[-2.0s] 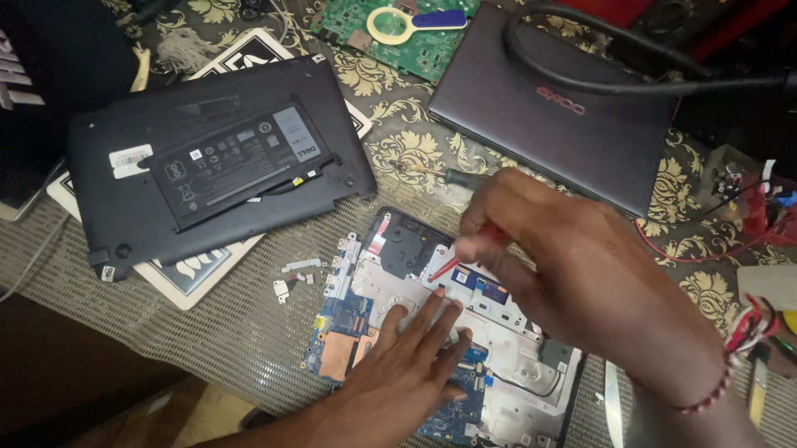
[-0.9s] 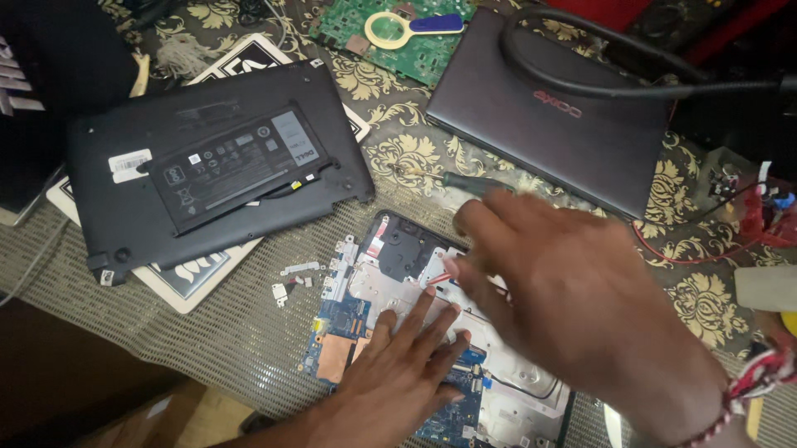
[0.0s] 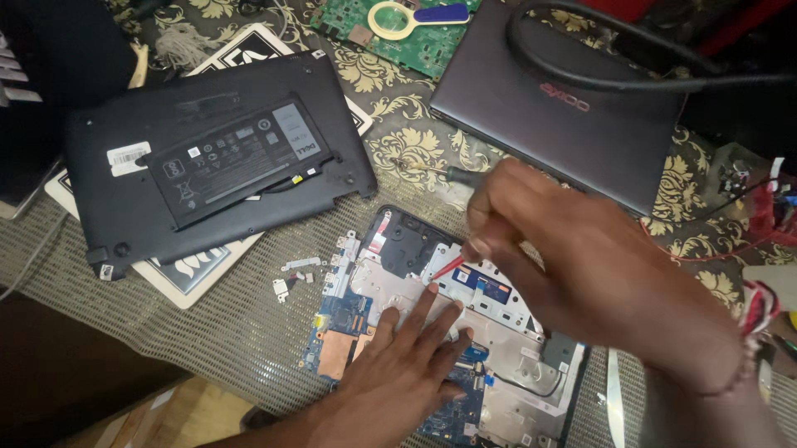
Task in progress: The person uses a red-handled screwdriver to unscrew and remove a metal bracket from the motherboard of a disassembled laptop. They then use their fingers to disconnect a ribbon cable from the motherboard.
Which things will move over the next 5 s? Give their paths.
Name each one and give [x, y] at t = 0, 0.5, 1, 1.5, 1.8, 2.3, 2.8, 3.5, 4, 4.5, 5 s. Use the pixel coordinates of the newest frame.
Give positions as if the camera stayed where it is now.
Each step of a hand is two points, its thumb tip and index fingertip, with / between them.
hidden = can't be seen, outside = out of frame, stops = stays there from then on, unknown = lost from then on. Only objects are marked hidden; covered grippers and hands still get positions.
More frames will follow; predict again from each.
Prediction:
red-handled screwdriver: [467, 254] [485, 236] [488, 235] [486, 233] [486, 238] [466, 265] [464, 275] [489, 281] [540, 249] [528, 170] [524, 174]
right hand: [475, 239]/[490, 250] [479, 244]/[485, 244] [514, 254]/[478, 245] [495, 239]/[477, 236] [510, 250]/[487, 237] [484, 252]/[492, 266] [468, 277]/[494, 271] [481, 311]/[488, 287] [526, 279]/[529, 239] [577, 153]/[578, 147] [570, 155]/[570, 150]

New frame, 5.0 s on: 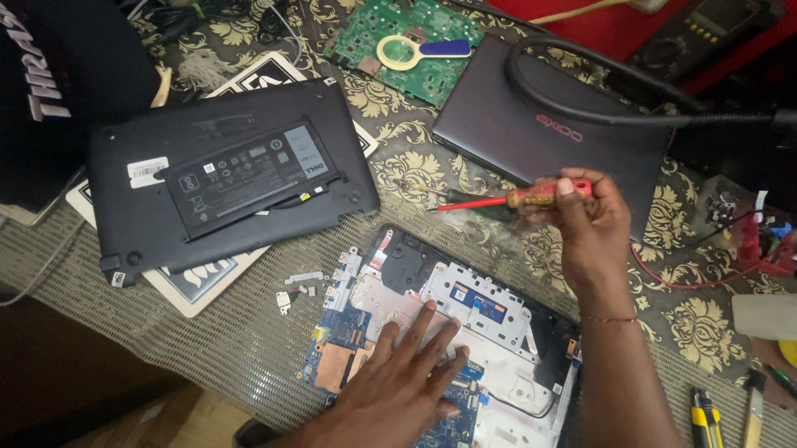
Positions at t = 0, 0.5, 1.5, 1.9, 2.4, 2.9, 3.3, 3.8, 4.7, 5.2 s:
red-handled screwdriver: [519, 198] [571, 224] [614, 301] [615, 303] [623, 299] [623, 305] [632, 308] [635, 312] [621, 312] [612, 335]
left hand: [456, 413]/[461, 354] [454, 400]/[466, 371] [505, 334]/[477, 333] [501, 341]/[488, 343] [495, 330]/[500, 328] [495, 329]/[499, 329] [496, 322]/[500, 318] [437, 355]/[497, 358] [461, 384]/[497, 362] [466, 391]/[499, 359]
right hand: [562, 181]/[563, 177] [624, 205]/[623, 198] [661, 271]/[654, 260] [665, 273]/[664, 261] [676, 272]/[678, 263] [676, 277]/[683, 272] [688, 278]/[692, 271] [669, 283]/[677, 276] [653, 285]/[661, 274] [605, 326]/[631, 319]

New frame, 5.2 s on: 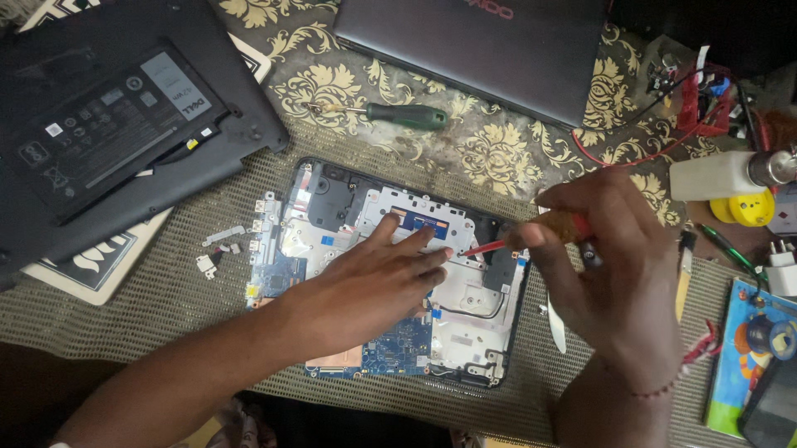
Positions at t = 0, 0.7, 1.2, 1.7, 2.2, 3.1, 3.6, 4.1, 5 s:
red-handled screwdriver: [533, 235] [547, 255] [529, 259] [529, 257] [537, 256] [548, 266] [548, 264] [612, 232] [663, 175]
left hand: [412, 312]/[441, 275] [410, 310]/[442, 272] [413, 313]/[438, 275] [399, 310]/[439, 275] [391, 289]/[430, 248] [425, 245]/[453, 249] [441, 248]/[458, 254] [404, 184]/[413, 188] [291, 108]/[312, 73]
right hand: [523, 228]/[552, 214] [505, 250]/[542, 248] [536, 268]/[530, 263] [538, 270]/[538, 251] [544, 277]/[548, 249] [560, 281]/[546, 251] [557, 284]/[527, 265] [642, 263]/[651, 244] [772, 167]/[741, 164]

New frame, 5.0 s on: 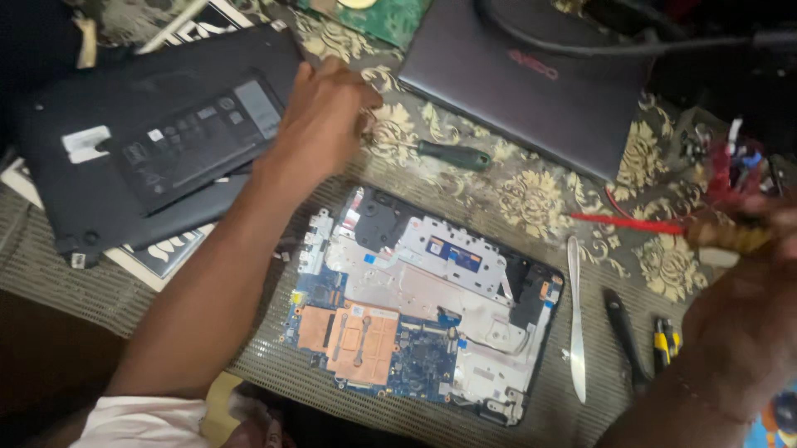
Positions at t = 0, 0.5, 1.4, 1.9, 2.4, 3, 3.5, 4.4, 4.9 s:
red-handled screwdriver: [700, 233] [565, 168] [572, 177] [570, 173] [568, 174] [568, 174] [570, 170] [658, 263] [635, 242]
green-handled screwdriver: [431, 149] [431, 147] [440, 149] [441, 154] [441, 156] [442, 157] stops
left hand: [356, 137]/[379, 108] [353, 149]/[372, 132] [359, 143]/[372, 137] [367, 137]/[373, 141] [377, 162]/[379, 151] [380, 156]/[377, 159] [370, 151]/[365, 156] [496, 272]/[497, 259] [491, 255]/[496, 250]
right hand: outside/[775, 230] [463, 173]/[465, 145] [480, 157]/[471, 150] [472, 174]/[472, 151] [474, 175]/[473, 152] [474, 177]/[475, 153] [486, 178]/[475, 155] [747, 237]/[761, 226] [722, 220]/[738, 219]

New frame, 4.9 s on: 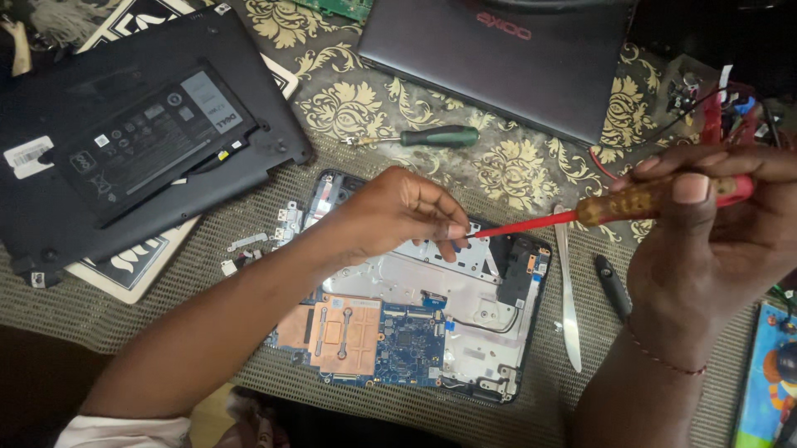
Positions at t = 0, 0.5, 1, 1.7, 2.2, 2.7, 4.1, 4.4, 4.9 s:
red-handled screwdriver: [604, 209] [601, 206] [595, 216] [556, 238] [539, 237] [548, 229] [552, 256] [549, 255] [542, 252]
tiny screw: [470, 235] [468, 230] [466, 226] [459, 221] [456, 219] [456, 219] [481, 266] [477, 265] [471, 264]
left hand: [461, 236]/[467, 231] [457, 232]/[461, 232] [459, 232]/[461, 230] [453, 227]/[454, 221] [449, 221]/[452, 219] [448, 220]/[454, 220] [426, 286]/[455, 272] [399, 284]/[452, 273] [418, 295]/[451, 271]
right hand: [692, 178]/[712, 174] [689, 179]/[703, 177] [672, 206]/[697, 193] [562, 252]/[553, 222] [546, 239]/[575, 223] [564, 235]/[610, 214] [547, 262]/[564, 240] [550, 257]/[564, 237] [542, 257]/[557, 235]

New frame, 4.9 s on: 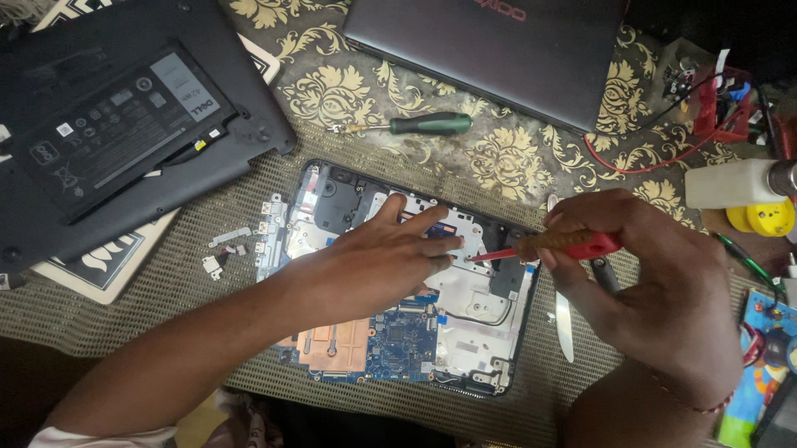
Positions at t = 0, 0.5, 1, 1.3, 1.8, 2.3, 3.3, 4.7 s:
red-handled screwdriver: [543, 246] [538, 250] [532, 270] [532, 254] [534, 257] [536, 263] [548, 267] [533, 268]
right hand: [543, 252]/[559, 229] [536, 254]/[550, 236] [512, 267]/[540, 235] [526, 252]/[558, 251] [520, 267]/[536, 251] [529, 271]/[553, 246] [512, 272]/[552, 222] [527, 278]/[542, 272]

